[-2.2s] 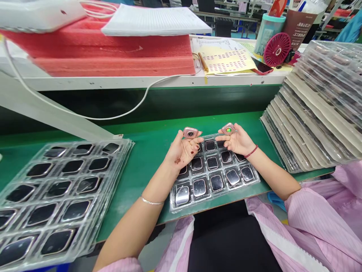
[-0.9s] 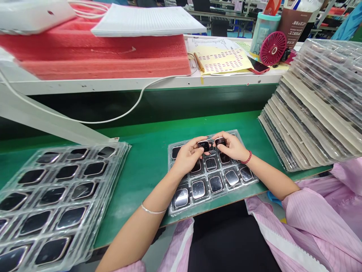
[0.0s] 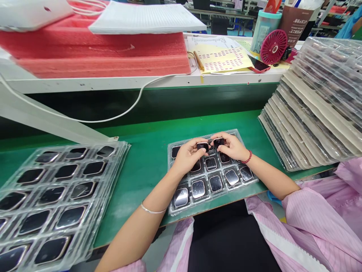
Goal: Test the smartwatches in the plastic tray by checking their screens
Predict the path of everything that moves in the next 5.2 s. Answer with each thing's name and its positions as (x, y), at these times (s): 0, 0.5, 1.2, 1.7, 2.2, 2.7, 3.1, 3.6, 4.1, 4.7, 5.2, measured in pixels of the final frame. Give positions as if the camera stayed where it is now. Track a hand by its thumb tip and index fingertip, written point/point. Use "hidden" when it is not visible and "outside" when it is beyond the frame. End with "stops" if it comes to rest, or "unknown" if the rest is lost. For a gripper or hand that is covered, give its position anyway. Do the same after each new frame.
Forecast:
pink-cased square smartwatch: (203, 147) (203, 146) (201, 147) outside (202, 141) (197, 142) (204, 145) (191, 146) (171, 148) (203, 148) (203, 145)
pink-cased square smartwatch: (219, 143) (221, 143) (221, 142) (223, 133) hidden (219, 136) (222, 142) hidden hidden (223, 139) (221, 141)
left hand: (208, 149)/(208, 142) (207, 149)/(208, 140) (195, 152)/(209, 143) unknown
right hand: (218, 148)/(211, 139) (218, 148)/(212, 141) (218, 146)/(213, 136) (229, 131)/(221, 124) unknown

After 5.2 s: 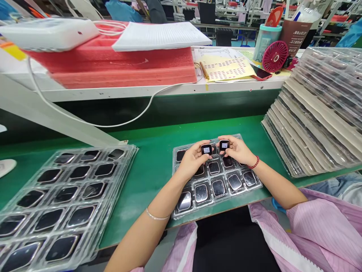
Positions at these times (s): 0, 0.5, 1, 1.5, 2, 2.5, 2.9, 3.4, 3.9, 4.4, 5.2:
pink-cased square smartwatch: (206, 150) (212, 151) (212, 151) (212, 151) (206, 151) (198, 153) (223, 145) (224, 147) hidden hidden hidden
pink-cased square smartwatch: (225, 145) (220, 150) (220, 150) (220, 151) (223, 148) (236, 140) stops
pink-cased square smartwatch: (183, 173) (183, 173) (183, 173) (183, 173) (183, 173) (183, 173) (183, 173) (183, 173) (189, 149) (203, 150) (205, 153)
pink-cased square smartwatch: (199, 169) (199, 169) (199, 169) (199, 169) (199, 169) (199, 169) (199, 169) (198, 172) (217, 144) (219, 147) (222, 149)
left hand: (211, 154)/(210, 142) (211, 152)/(210, 140) (213, 153)/(211, 143) (213, 153)/(212, 144) (211, 156)/(210, 147) (204, 150)/(202, 149) (220, 141)/(221, 141) (183, 175)/(181, 170) (196, 151)/(196, 147) (201, 148)/(205, 139) (207, 151)/(209, 149)
right hand: (224, 152)/(217, 139) (222, 153)/(217, 143) (221, 154)/(216, 145) (221, 154)/(215, 144) (223, 154)/(217, 144) (234, 141)/(232, 138) (232, 141)/(231, 144) (197, 172)/(201, 165) (213, 147)/(212, 142) (222, 149)/(216, 141) (220, 148)/(215, 146)

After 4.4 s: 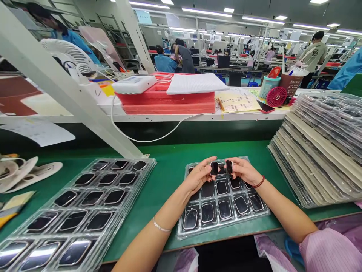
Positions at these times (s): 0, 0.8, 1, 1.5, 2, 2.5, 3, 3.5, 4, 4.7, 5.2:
left hand: (213, 166)/(216, 159) (217, 170)/(219, 168) (217, 171)/(219, 167) (219, 172)/(219, 168) (219, 172)/(219, 168) (218, 169)/(219, 166) (215, 171)/(217, 164) (218, 173)/(217, 164) (215, 166)/(217, 164) (216, 171)/(218, 167) (216, 170)/(218, 167)
right hand: (231, 168)/(226, 161) (229, 168)/(225, 166) (229, 171)/(225, 165) (228, 172)/(224, 166) (228, 172)/(223, 167) (228, 167)/(225, 166) (229, 172)/(225, 168) (228, 174)/(222, 167) (230, 166)/(224, 165) (228, 170)/(223, 168) (228, 170)/(222, 168)

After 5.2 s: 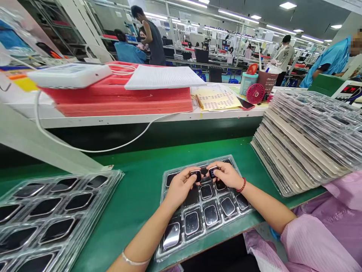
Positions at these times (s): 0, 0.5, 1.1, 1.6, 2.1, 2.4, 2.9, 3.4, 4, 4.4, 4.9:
left hand: (198, 175)/(201, 170) (199, 175)/(200, 169) (199, 177)/(198, 167) (199, 177)/(198, 165) (200, 179)/(199, 165) (198, 179)/(199, 167) (194, 184)/(199, 164) (201, 179)/(200, 165) (200, 177)/(199, 164) (200, 177)/(200, 167) (196, 170)/(200, 170)

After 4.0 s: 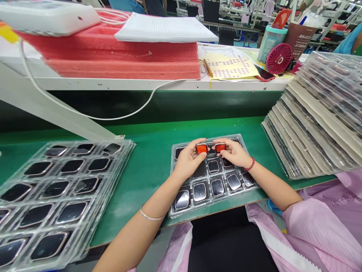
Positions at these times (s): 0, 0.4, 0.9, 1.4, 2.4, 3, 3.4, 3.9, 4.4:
left hand: (207, 153)/(206, 140) (208, 152)/(207, 143) (204, 145)/(207, 146) (206, 150)/(208, 140) (208, 152)/(207, 149) (208, 154)/(207, 145) stops
right hand: (221, 152)/(212, 143) (221, 151)/(212, 144) (219, 148)/(215, 148) (220, 151)/(216, 147) (220, 153)/(216, 150) (222, 152)/(215, 143) (220, 153)/(216, 145) (221, 151)/(215, 143) (221, 152)/(213, 143)

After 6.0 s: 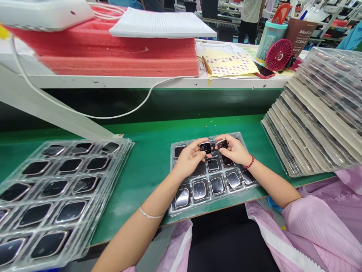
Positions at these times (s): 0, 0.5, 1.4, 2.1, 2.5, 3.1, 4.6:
pink-cased square smartwatch: (205, 147) (205, 149) (204, 149) (203, 150) (204, 149) (203, 145) (194, 141)
pink-cased square smartwatch: (222, 144) (222, 146) (222, 145) (221, 147) (222, 147) (222, 145) (231, 175)
left hand: (208, 152)/(209, 139) (208, 152)/(209, 140) (208, 153)/(208, 143) (208, 151)/(208, 145) (208, 152)/(208, 142) (208, 153)/(206, 137) (201, 146)/(201, 135)
right hand: (219, 151)/(215, 140) (219, 151)/(215, 142) (219, 151)/(215, 142) (219, 151)/(215, 143) (220, 151)/(215, 143) (220, 152)/(215, 142) (251, 176)/(209, 152)

